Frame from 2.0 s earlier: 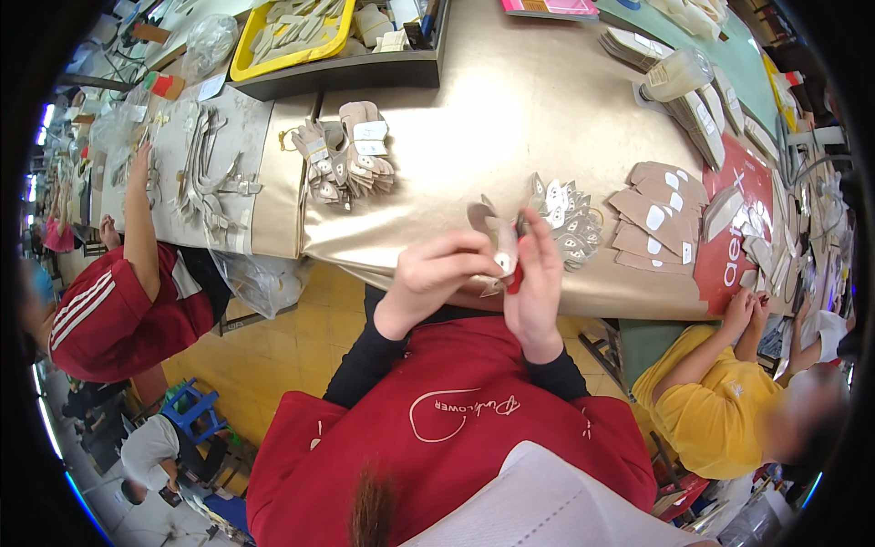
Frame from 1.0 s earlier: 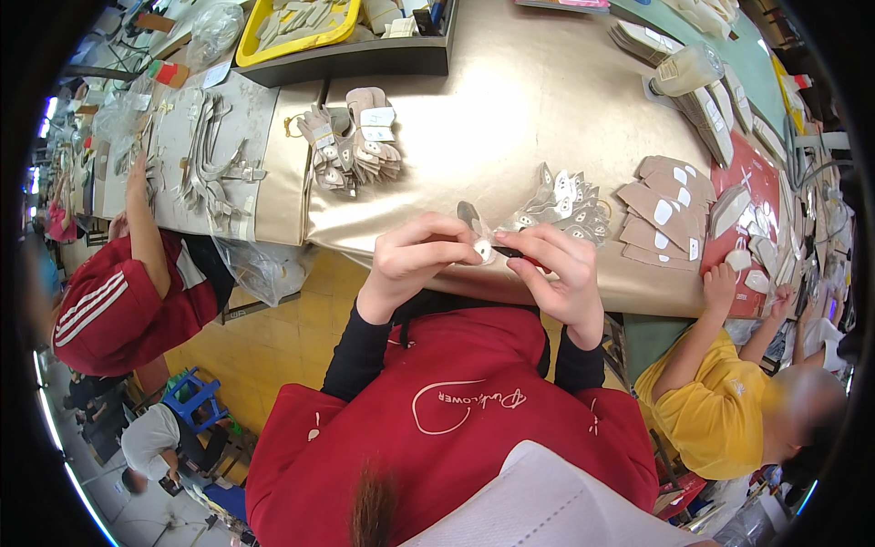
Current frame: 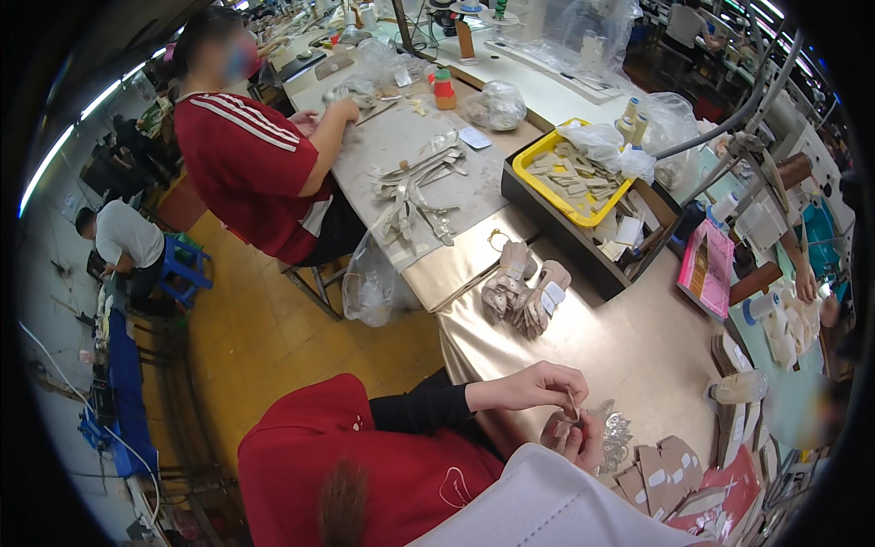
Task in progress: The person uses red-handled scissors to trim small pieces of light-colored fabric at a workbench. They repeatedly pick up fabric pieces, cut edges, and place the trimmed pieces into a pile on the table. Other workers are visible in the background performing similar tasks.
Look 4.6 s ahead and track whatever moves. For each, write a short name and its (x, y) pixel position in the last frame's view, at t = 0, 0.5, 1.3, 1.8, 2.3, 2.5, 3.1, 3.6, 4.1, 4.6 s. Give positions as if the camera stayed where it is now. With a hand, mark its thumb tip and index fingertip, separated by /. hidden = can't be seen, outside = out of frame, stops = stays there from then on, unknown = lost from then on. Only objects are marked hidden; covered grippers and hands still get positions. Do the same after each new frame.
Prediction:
red-handled thread scissors: hidden hidden hidden hidden (574, 448) (601, 447) (587, 441) (574, 435) (632, 472) (586, 432)
beige fabric strap: (570, 406) (558, 414) (539, 427) (542, 424) (529, 446) (540, 432) (542, 429) (537, 433) (586, 404) (583, 411)
left hand: (568, 405)/(570, 407) (550, 453)/(553, 455) (552, 420)/(551, 424) (549, 417)/(550, 419) (531, 430)/(528, 433) (541, 410)/(538, 413) (550, 421)/(550, 422) (547, 420)/(554, 423) (565, 411)/(575, 409) (559, 419)/(574, 417)
right hand: (575, 426)/(577, 414) (637, 426)/(651, 412) (550, 427)/(554, 425) (549, 424)/(551, 425) (560, 432)/(564, 436) (583, 433)/(584, 432) (552, 430)/(556, 428) (558, 430)/(552, 431) (620, 455)/(622, 453) (580, 437)/(592, 415)

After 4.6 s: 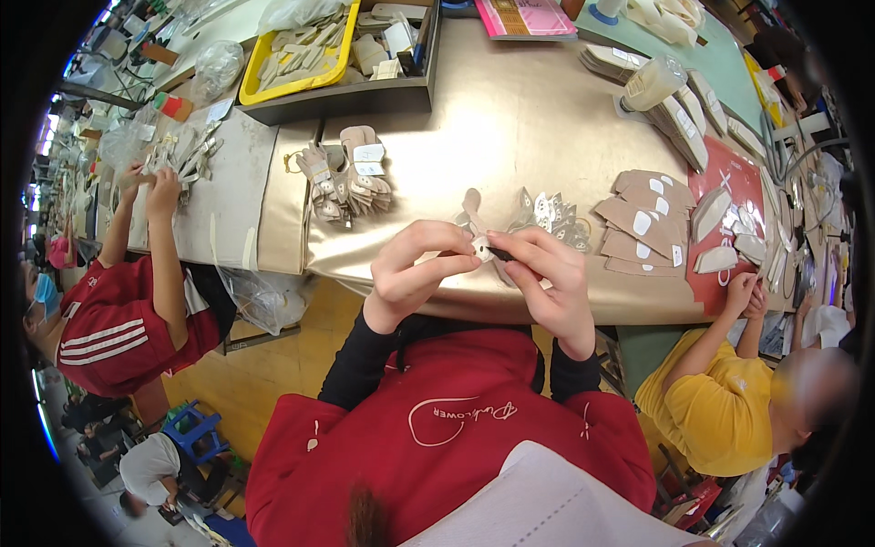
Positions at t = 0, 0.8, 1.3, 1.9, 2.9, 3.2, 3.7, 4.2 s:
red-handled thread scissors: (506, 256) (509, 261) (547, 217) (497, 259) (520, 264) (517, 265) (510, 263) (526, 258)
beige fabric strap: (480, 239) (476, 244) (478, 268) (470, 246) (470, 255) (472, 252) (477, 253) (471, 257)
left hand: (464, 267)/(473, 255) (458, 272)/(468, 259) (460, 277)/(459, 270) (450, 268)/(462, 258) (459, 249)/(464, 222) (457, 247)/(458, 219) (471, 258)/(472, 234) (458, 248)/(440, 219)
right hand: (506, 264)/(491, 236) (506, 272)/(491, 234) (536, 233)/(521, 202) (496, 278)/(476, 257) (488, 262)/(489, 265) (487, 260)/(493, 249) (494, 260)/(495, 242) (497, 257)/(501, 238)

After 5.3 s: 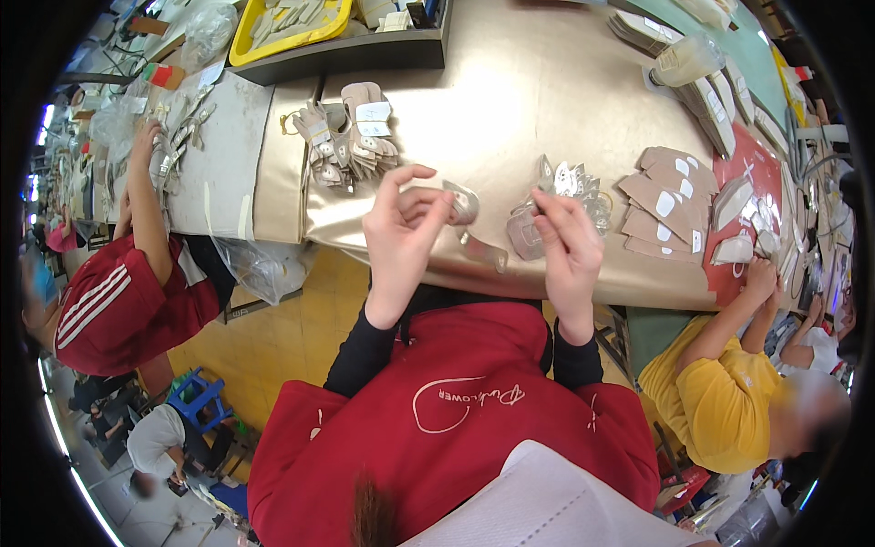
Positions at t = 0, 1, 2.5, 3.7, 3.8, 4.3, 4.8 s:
red-handled thread scissors: (543, 219) (578, 217) (552, 241) (555, 254) (548, 251) (534, 252) (533, 258)
beige fabric strap: (461, 208) (462, 183) (503, 257) (510, 251) (507, 247) (498, 236) (498, 236)
left hand: (448, 198)/(430, 173) (483, 225)/(482, 214) (492, 252)/(500, 264) (490, 259)/(495, 270) (490, 253)/(488, 261) (484, 243)/(476, 261) (484, 243)/(474, 259)
right hand: (535, 217)/(533, 190) (566, 219)/(574, 189) (524, 247)/(513, 227) (524, 246)/(521, 248) (524, 247)/(531, 221) (512, 262)/(495, 237) (517, 266)/(496, 246)

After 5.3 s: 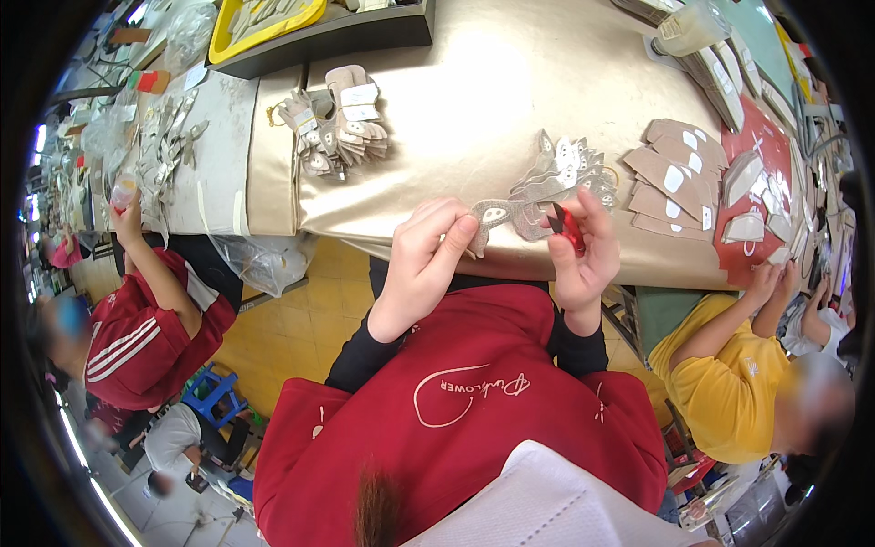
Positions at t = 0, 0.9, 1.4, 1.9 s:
red-handled thread scissors: (567, 228) (552, 222) (579, 188) (491, 256)
beige fabric strap: (491, 217) (496, 223) (473, 239) (392, 235)
left hand: (473, 218)/(470, 240) (482, 221)/(484, 247) (485, 224)/(507, 189) (388, 190)/(324, 144)
right hand: (536, 233)/(556, 191) (516, 227)/(519, 188) (553, 188)/(561, 159) (460, 258)/(442, 252)

